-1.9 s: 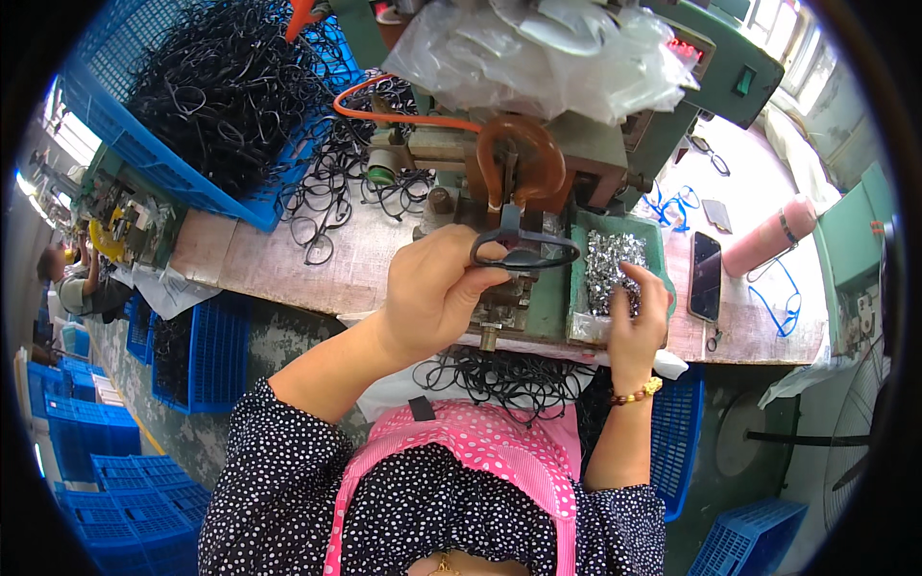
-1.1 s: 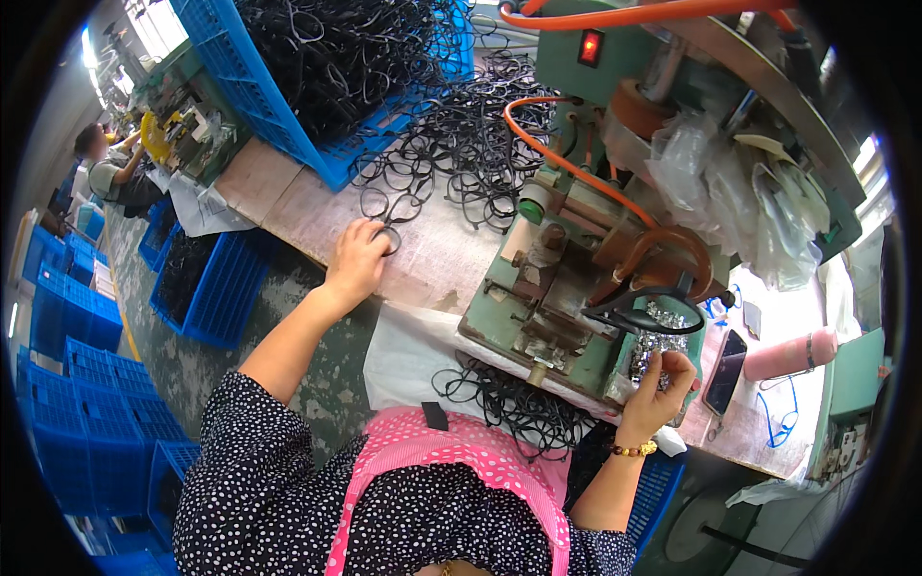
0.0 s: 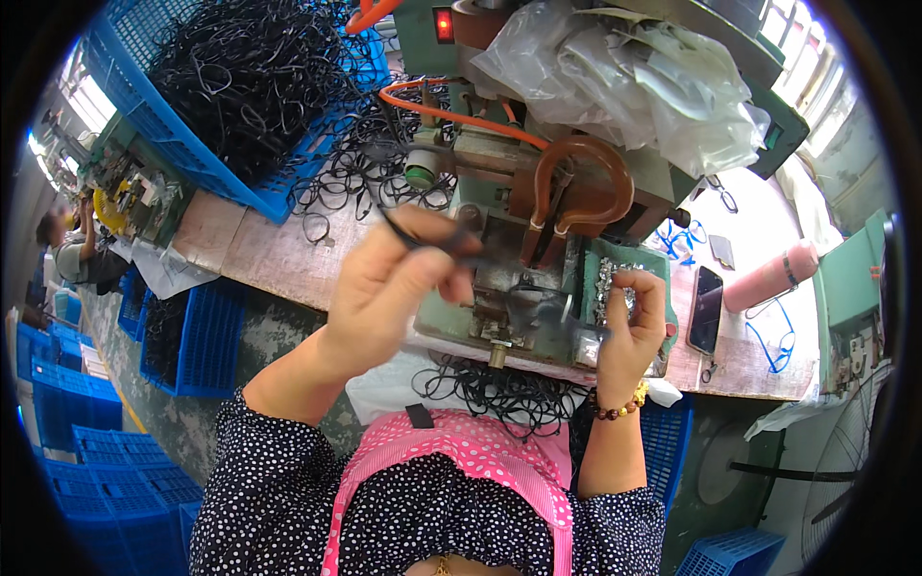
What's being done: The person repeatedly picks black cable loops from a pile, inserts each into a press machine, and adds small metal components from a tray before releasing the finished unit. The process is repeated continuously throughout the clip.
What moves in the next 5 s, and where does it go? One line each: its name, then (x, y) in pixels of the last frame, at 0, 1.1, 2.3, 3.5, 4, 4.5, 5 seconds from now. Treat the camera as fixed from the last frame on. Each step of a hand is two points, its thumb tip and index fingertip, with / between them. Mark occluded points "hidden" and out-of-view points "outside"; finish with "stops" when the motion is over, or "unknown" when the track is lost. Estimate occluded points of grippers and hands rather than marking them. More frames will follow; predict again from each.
black eyeglass frame: (439, 239) (414, 180) (550, 285) (584, 269) (584, 269) hidden hidden
black eyeglass frame: hidden hidden hidden (340, 232) (313, 217) (335, 194) (361, 236)
left hand: (431, 257)/(456, 242) (407, 194)/(423, 180) (531, 309)/(532, 280) (369, 247)/(370, 242) (278, 201)/(284, 206) (316, 192)/(320, 196) (349, 231)/(350, 240)
right hand: (614, 291)/(616, 282) (535, 281)/(563, 238) (629, 330)/(639, 310) (631, 318)/(627, 307) stops

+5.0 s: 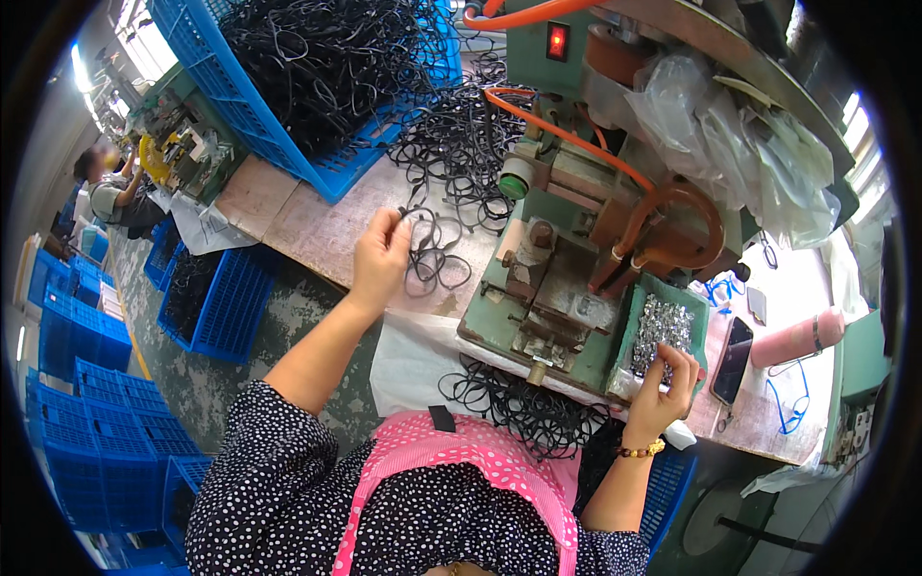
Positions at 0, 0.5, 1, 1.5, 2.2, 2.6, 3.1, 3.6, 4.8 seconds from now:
black eyeglass frame: (418, 230) (506, 200) (594, 302) (595, 295) (623, 318) (629, 300) (629, 300) (629, 300) hidden
black eyeglass frame: hidden hidden (432, 269) (432, 269) (432, 269) (419, 265) (408, 261) (475, 234) (501, 222)
left hand: (406, 223)/(406, 233) (486, 197)/(504, 188) (579, 310)/(576, 306) (586, 313)/(581, 296) (608, 337)/(599, 303) (465, 263)/(477, 250) (395, 272)/(397, 262) (472, 255)/(481, 230) (508, 249)/(525, 227)
right hand: (663, 358)/(663, 348) (587, 305)/(623, 273) (617, 315)/(647, 284) (707, 360)/(727, 341) (651, 357)/(658, 355) (670, 350)/(672, 347) (664, 354)/(669, 343) (667, 350)/(671, 345) (583, 296)/(621, 259)

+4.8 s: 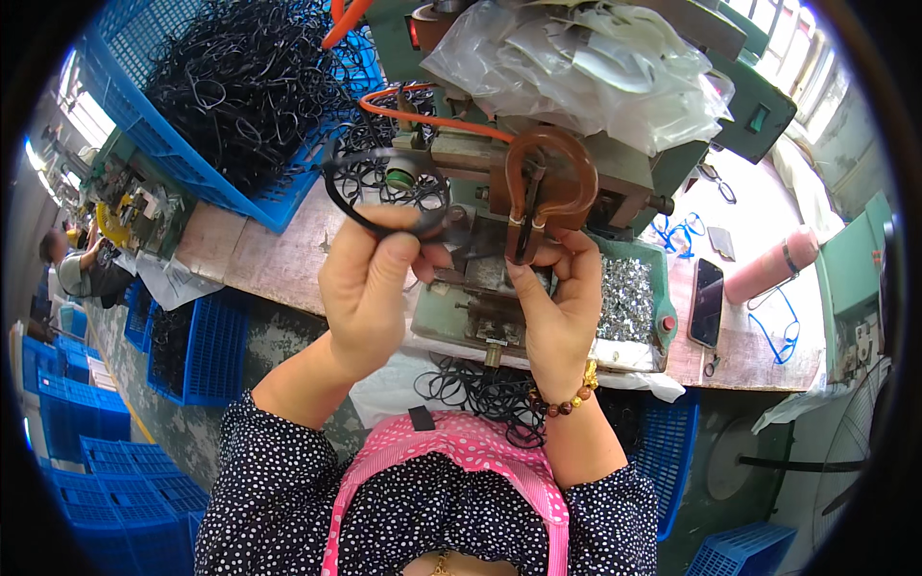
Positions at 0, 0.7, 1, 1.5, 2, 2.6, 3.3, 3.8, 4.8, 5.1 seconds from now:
black eyeglass frame: (413, 216) (494, 273) (543, 255) (536, 273) (576, 260) (576, 260) (576, 260) hidden hidden hidden
black eyeglass frame: (385, 254) (385, 254) (385, 254) (385, 254) (385, 254) (370, 239) (444, 250) (403, 198) (540, 271) (545, 266)
left hand: (403, 240)/(420, 215) (473, 292)/(485, 277) (514, 286)/(510, 266) (515, 295)/(505, 272) (431, 268)/(431, 250) (369, 261)/(365, 261) (431, 275)/(446, 245) (382, 214)/(401, 188) (515, 295)/(516, 269) (518, 293)/(518, 267)
right hand: (514, 269)/(547, 225) (534, 278)/(560, 236) (611, 294)/(626, 265) (611, 327)/(619, 317) (605, 308)/(611, 304) (626, 310)/(627, 305) (620, 318)/(614, 304) (555, 289)/(559, 271) (645, 308)/(657, 286) (622, 341)/(625, 318)

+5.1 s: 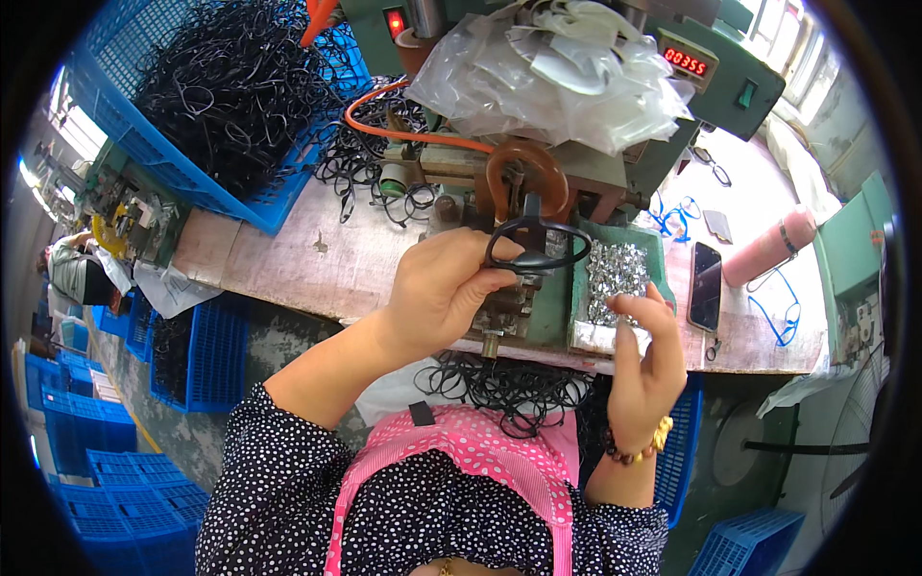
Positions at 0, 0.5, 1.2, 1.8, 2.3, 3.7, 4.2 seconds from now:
black eyeglass frame: (536, 252) (523, 235) (504, 227) (540, 262) hidden hidden hidden
black eyeglass frame: hidden hidden hidden hidden hidden (399, 172) (528, 250)
left hand: (510, 281)/(509, 254) (495, 250)/(502, 241) (481, 242)/(491, 232) (475, 277)/(488, 238) (372, 210)/(363, 199) (376, 190)/(385, 166) (494, 278)/(495, 260)
right hand: (620, 326)/(621, 302) outside outside (616, 295)/(627, 297) (629, 292)/(632, 282) (509, 264)/(543, 218) (569, 269)/(587, 235)

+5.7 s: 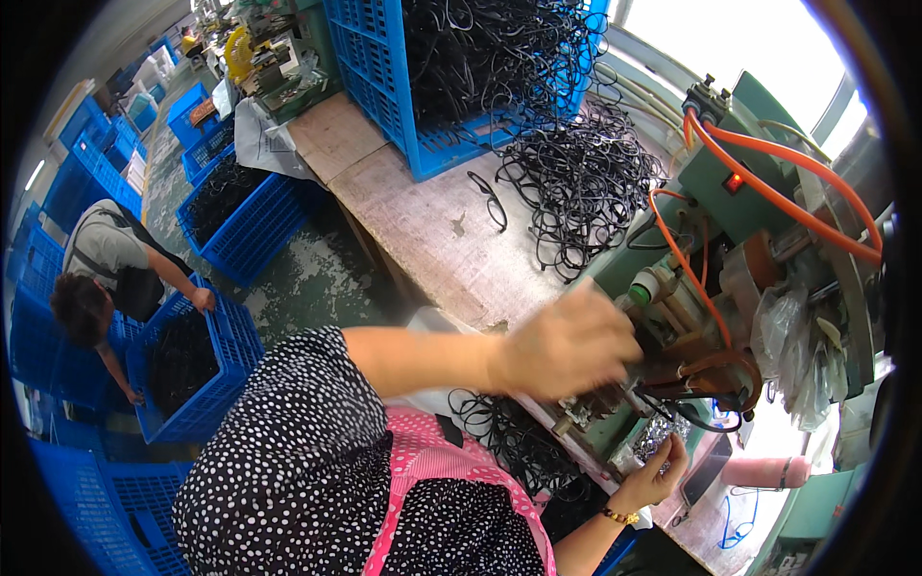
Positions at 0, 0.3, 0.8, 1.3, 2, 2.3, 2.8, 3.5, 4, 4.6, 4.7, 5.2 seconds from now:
black eyeglass frame: (488, 200) (490, 194) (514, 213) (621, 307) (666, 283) (685, 397) (686, 408) (691, 411) (691, 411) (691, 411) (691, 411) hidden
black eyeglass frame: hidden hidden hidden hidden hidden hidden hidden hidden (515, 212) (477, 212) (480, 222) (522, 241)
left hand: (615, 369)/(632, 347) (504, 211)/(509, 196) (525, 202)/(513, 204) (601, 312)/(606, 311) (629, 282)/(641, 274) (644, 394)/(647, 383) (640, 411)/(655, 388) (568, 248)/(575, 232) (520, 209)/(523, 200) (491, 209)/(485, 221) (492, 222)/(496, 225) (542, 269)/(555, 267)
right hand: (668, 444)/(673, 439) (667, 445)/(675, 438) (666, 448)/(669, 444) (670, 441)/(679, 437) (634, 380)/(679, 361) (660, 403)/(689, 386) (654, 444)/(669, 432) (652, 430)/(658, 428) (647, 427)/(652, 426) (666, 436)/(671, 433) stops

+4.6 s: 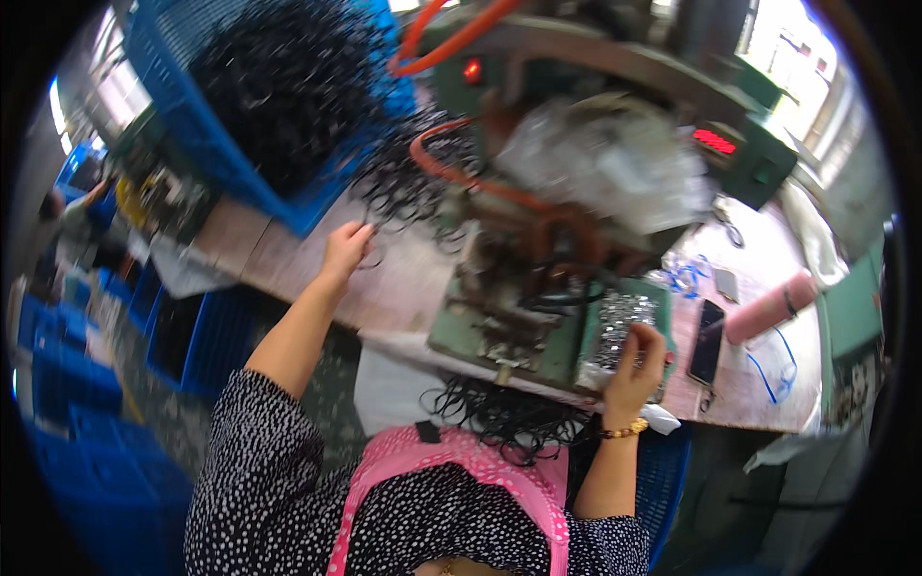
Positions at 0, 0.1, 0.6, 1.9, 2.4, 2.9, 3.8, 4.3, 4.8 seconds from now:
black eyeglass frame: (369, 236) (372, 243) (394, 240) (556, 299) (583, 305) (614, 305) (606, 299) (606, 299) hidden
black eyeglass frame: hidden hidden hidden hidden hidden hidden (393, 240) (342, 248) (332, 233)
left hand: (369, 228)/(371, 240) (370, 238)/(377, 239) (388, 254)/(406, 246) (521, 309)/(529, 294) (539, 322)/(536, 296) (549, 322)/(546, 298) (389, 227)/(389, 236) (337, 241)/(341, 243) (327, 225)/(334, 230)
right hand: (630, 336)/(633, 330) (630, 336)/(632, 328) (622, 331)/(625, 324) (583, 320)/(600, 289) (668, 351)/(680, 335) (617, 342)/(624, 336) (634, 339)/(641, 334) stops

